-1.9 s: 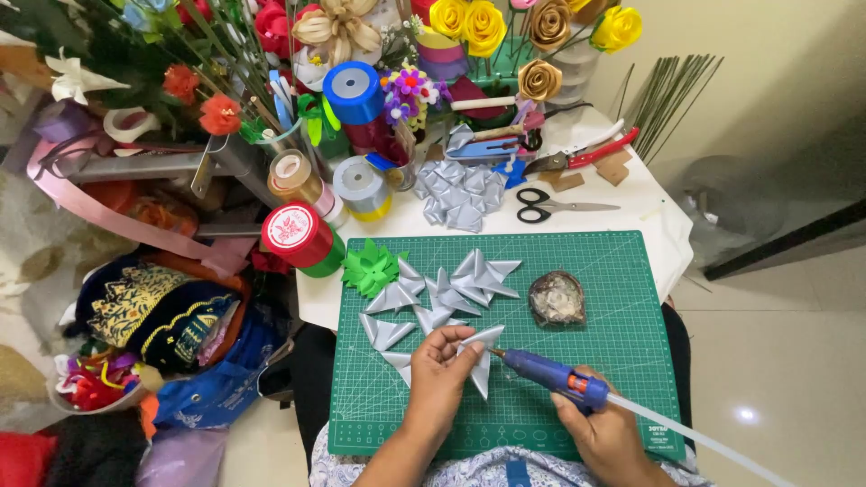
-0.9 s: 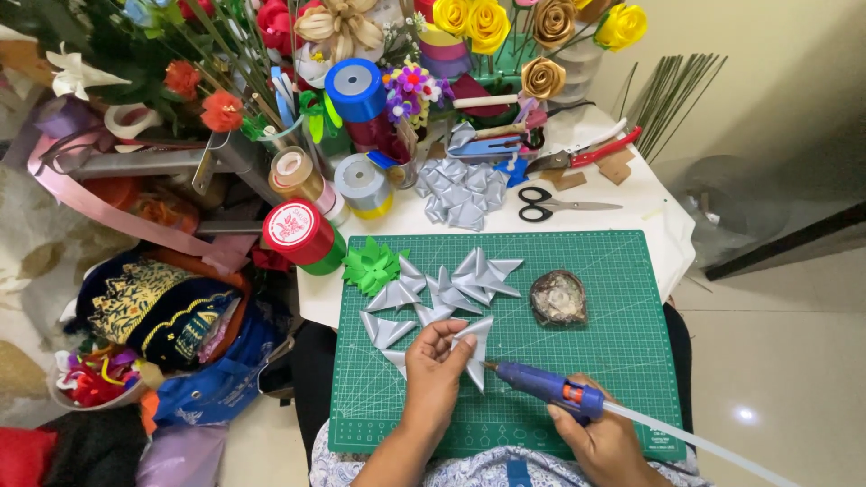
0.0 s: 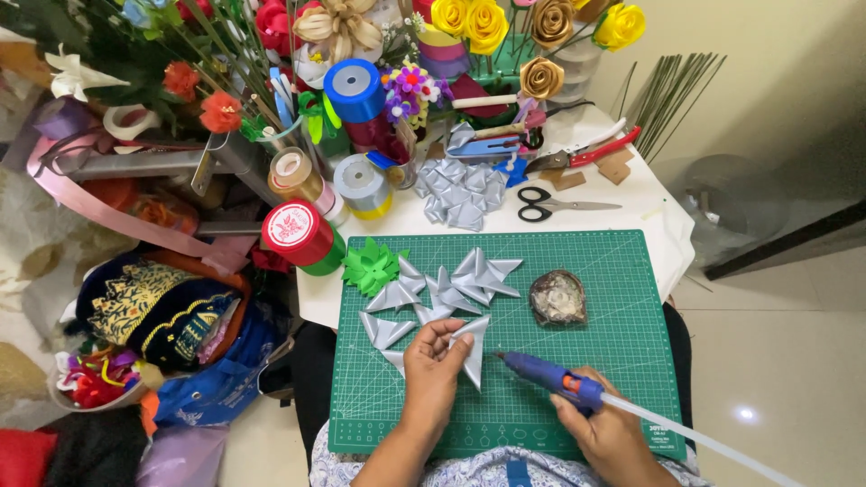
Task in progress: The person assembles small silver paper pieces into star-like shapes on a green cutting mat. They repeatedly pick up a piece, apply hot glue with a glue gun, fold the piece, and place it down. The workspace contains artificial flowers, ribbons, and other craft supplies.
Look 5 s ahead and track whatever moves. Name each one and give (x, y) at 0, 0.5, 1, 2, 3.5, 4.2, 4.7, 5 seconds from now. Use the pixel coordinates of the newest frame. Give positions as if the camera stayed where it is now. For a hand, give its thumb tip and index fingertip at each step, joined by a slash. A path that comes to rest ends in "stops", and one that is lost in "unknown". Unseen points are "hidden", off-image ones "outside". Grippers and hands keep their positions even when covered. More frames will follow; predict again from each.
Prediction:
blue hot glue gun: (555, 379) (594, 317) stops
folded silver ribbon piece: (472, 345) (473, 345) (479, 346) (494, 341) (507, 354) (504, 360) (500, 382) (500, 391)
left hand: (470, 338)/(464, 325) (469, 338)/(463, 324) (474, 339)/(466, 323) (496, 361)/(461, 317) (505, 371)/(473, 313) (505, 377)/(484, 323) (508, 371)/(476, 314) (499, 371)/(474, 317)
right hand: (558, 399)/(564, 395) (593, 336)/(604, 330) (545, 409)/(554, 395) (507, 375)/(507, 366) (515, 367)/(515, 374) (526, 355)/(529, 333) (517, 366)/(520, 345) (514, 368)/(519, 345)

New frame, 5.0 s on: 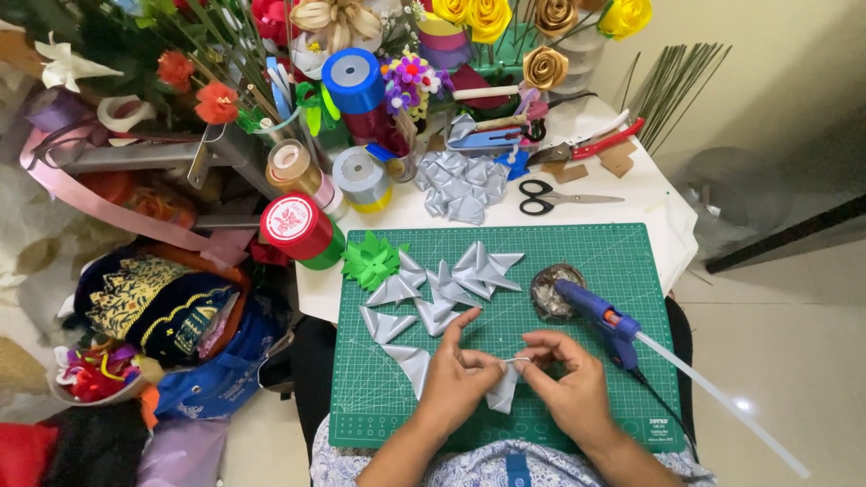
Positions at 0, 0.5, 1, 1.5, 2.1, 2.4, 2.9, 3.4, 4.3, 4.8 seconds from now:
folded silver ribbon piece: (503, 386) (500, 385) (498, 377) (494, 372) (503, 352) (495, 351) (496, 349) (450, 174) hidden hidden
folded silver ribbon piece: hidden hidden hidden hidden hidden hidden hidden hidden (464, 241) (508, 367)
left hand: (503, 365)/(478, 311) (500, 359)/(468, 311) (503, 359)/(465, 312) (501, 366)/(465, 307) (514, 375)/(475, 309) (497, 369)/(460, 310) (484, 366)/(447, 313) (450, 188)/(450, 176) (460, 249)/(457, 231) (495, 360)/(510, 347)
right hand: (517, 362)/(523, 340) (519, 374)/(515, 358) (525, 370)/(511, 356) (531, 366)/(519, 341) (521, 350)/(527, 321) (513, 357)/(524, 329) (511, 355)/(529, 345) (511, 362)/(512, 353) (532, 374)/(522, 370) (505, 373)/(507, 338)

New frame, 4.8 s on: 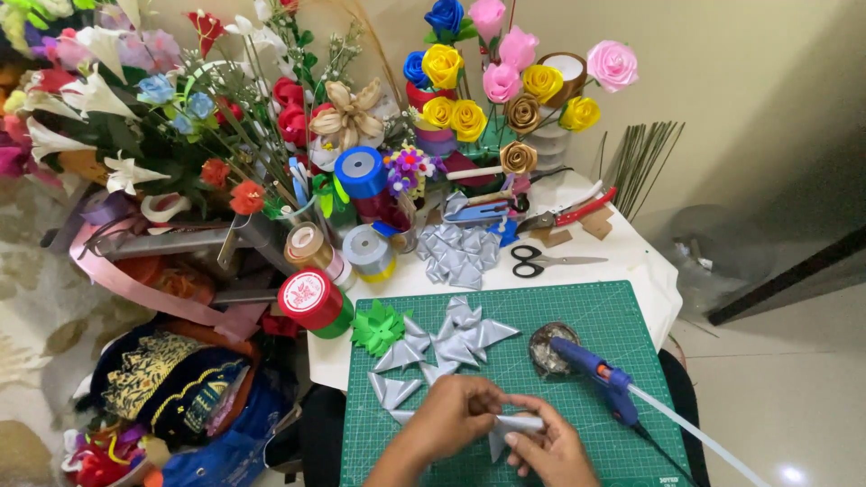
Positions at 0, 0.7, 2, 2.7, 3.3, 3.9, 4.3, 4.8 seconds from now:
blue hot glue gun: (593, 368) (593, 368) (593, 368) (622, 375) (577, 442) (567, 440) stops
folded silver ribbon piece: (509, 429) (512, 450) (474, 405) (472, 413) (476, 413) (483, 414) stops
folded silver ribbon piece: hidden (458, 305) (466, 326) stops
left hand: (494, 421)/(507, 407) (458, 311)/(452, 302) (473, 407)/(460, 371) (455, 403)/(476, 387) (474, 402)/(468, 387) (481, 401)/(477, 391) stops
right hand: (507, 436)/(507, 400) (514, 450)/(509, 422) (640, 430)/(623, 434) (612, 396)/(607, 390) (574, 459)/(575, 439) (562, 453)/(566, 447) stops

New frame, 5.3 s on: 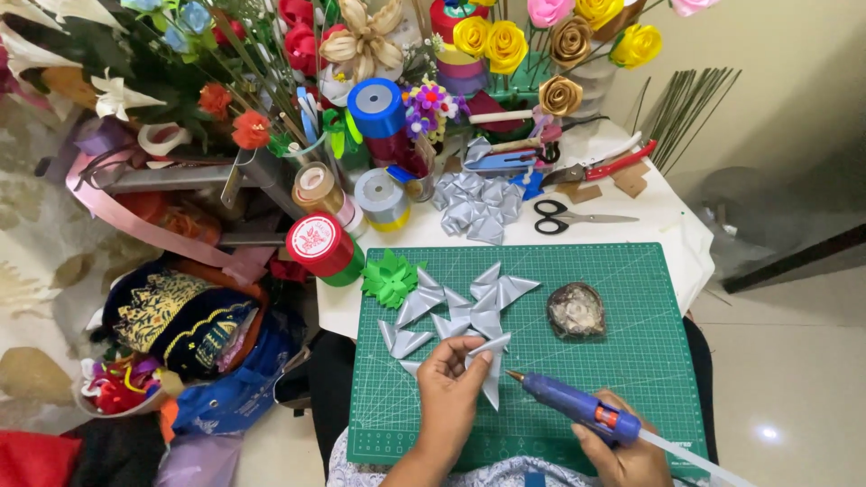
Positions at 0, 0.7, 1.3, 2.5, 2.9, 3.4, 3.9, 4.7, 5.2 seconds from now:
blue hot glue gun: (582, 407) (569, 411) (606, 373) (610, 332) stops
folded silver ribbon piece: (491, 365) (490, 364) (484, 361) (502, 366) (501, 356) (503, 351) (509, 357) (518, 361) (516, 368)
left hand: (488, 354)/(483, 342) (488, 354)/(483, 342) (481, 350)/(477, 340) (498, 357)/(486, 337) (499, 374)/(476, 335) (503, 370)/(469, 331) (516, 377)/(472, 327) (514, 380)/(483, 332) (510, 387)/(486, 330)
right hand: (578, 419)/(585, 412) (563, 424)/(570, 424) (599, 394)/(608, 385) (511, 408)/(508, 396) (521, 398)/(512, 384) (515, 378)/(517, 379) (516, 378)/(530, 382) (523, 380)/(523, 389) (543, 364)/(545, 339)

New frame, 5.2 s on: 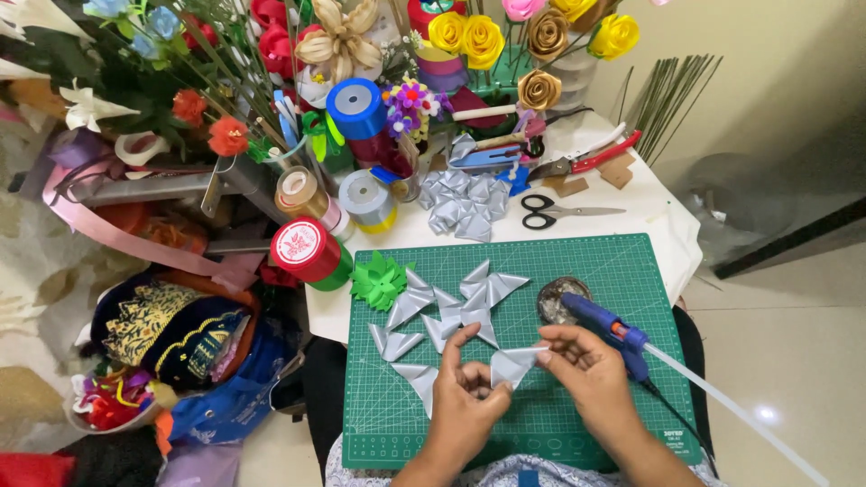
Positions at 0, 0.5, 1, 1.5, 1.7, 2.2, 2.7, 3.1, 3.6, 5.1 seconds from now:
folded silver ribbon piece: (513, 364) (512, 368) (507, 395) (504, 399) (503, 398) (500, 390) (500, 386) (500, 376) (496, 379) (507, 366)
left hand: (507, 383)/(481, 327) (511, 385)/(484, 332) (509, 377)/(484, 324) (505, 372)/(477, 322) (503, 371)/(473, 323) (501, 370)/(470, 323) (511, 385)/(468, 315) (513, 389)/(476, 319) (515, 386)/(483, 324) (500, 381)/(471, 327)
right hand: (540, 358)/(540, 333) (537, 359)/(539, 337) (524, 374)/(526, 350) (519, 384)/(522, 359) (521, 386)/(521, 368) (531, 387)/(514, 368) (526, 372)/(521, 349) (520, 371)/(522, 378) (516, 379)/(521, 390) (518, 376)/(515, 378)

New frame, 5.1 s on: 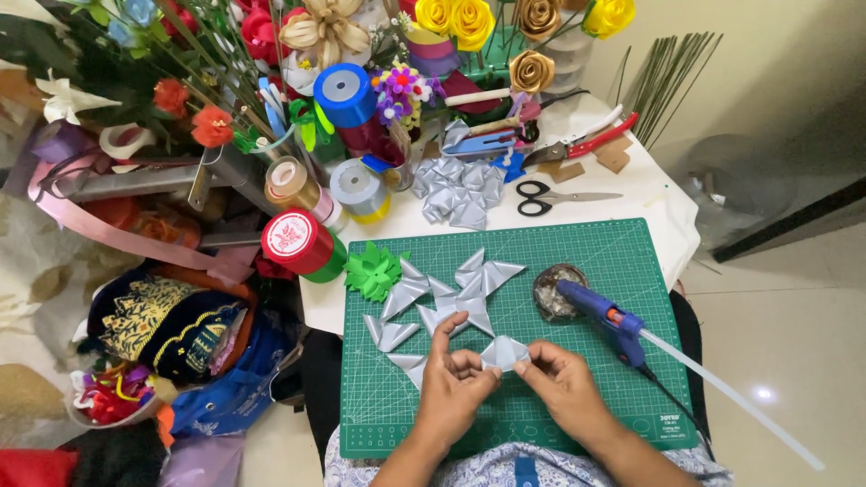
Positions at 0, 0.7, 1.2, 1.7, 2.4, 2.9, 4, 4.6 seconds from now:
blue hot glue gun: (601, 311) (601, 311) (601, 311) (601, 311) (601, 311) (601, 311) (601, 311) (611, 327)
folded silver ribbon piece: (503, 354) (500, 356) (506, 352) (502, 338) (450, 170) hidden hidden hidden
folded silver ribbon piece: (474, 304) (474, 304) (474, 304) (474, 304) (474, 304) (474, 304) (486, 349) (485, 350)
left hand: (496, 369)/(467, 316) (492, 371)/(471, 318) (498, 374)/(451, 305) (483, 353)/(444, 298) (445, 176)/(446, 159) (457, 294)/(444, 309) (477, 344)/(461, 316) (476, 347)/(450, 306)
right hand: (514, 364)/(511, 366) (515, 365)/(516, 375) (522, 358)/(524, 366) (522, 362)/(519, 359) (523, 375)/(520, 380) (540, 364)/(553, 389) (610, 374)/(633, 376) (601, 349)/(606, 338)

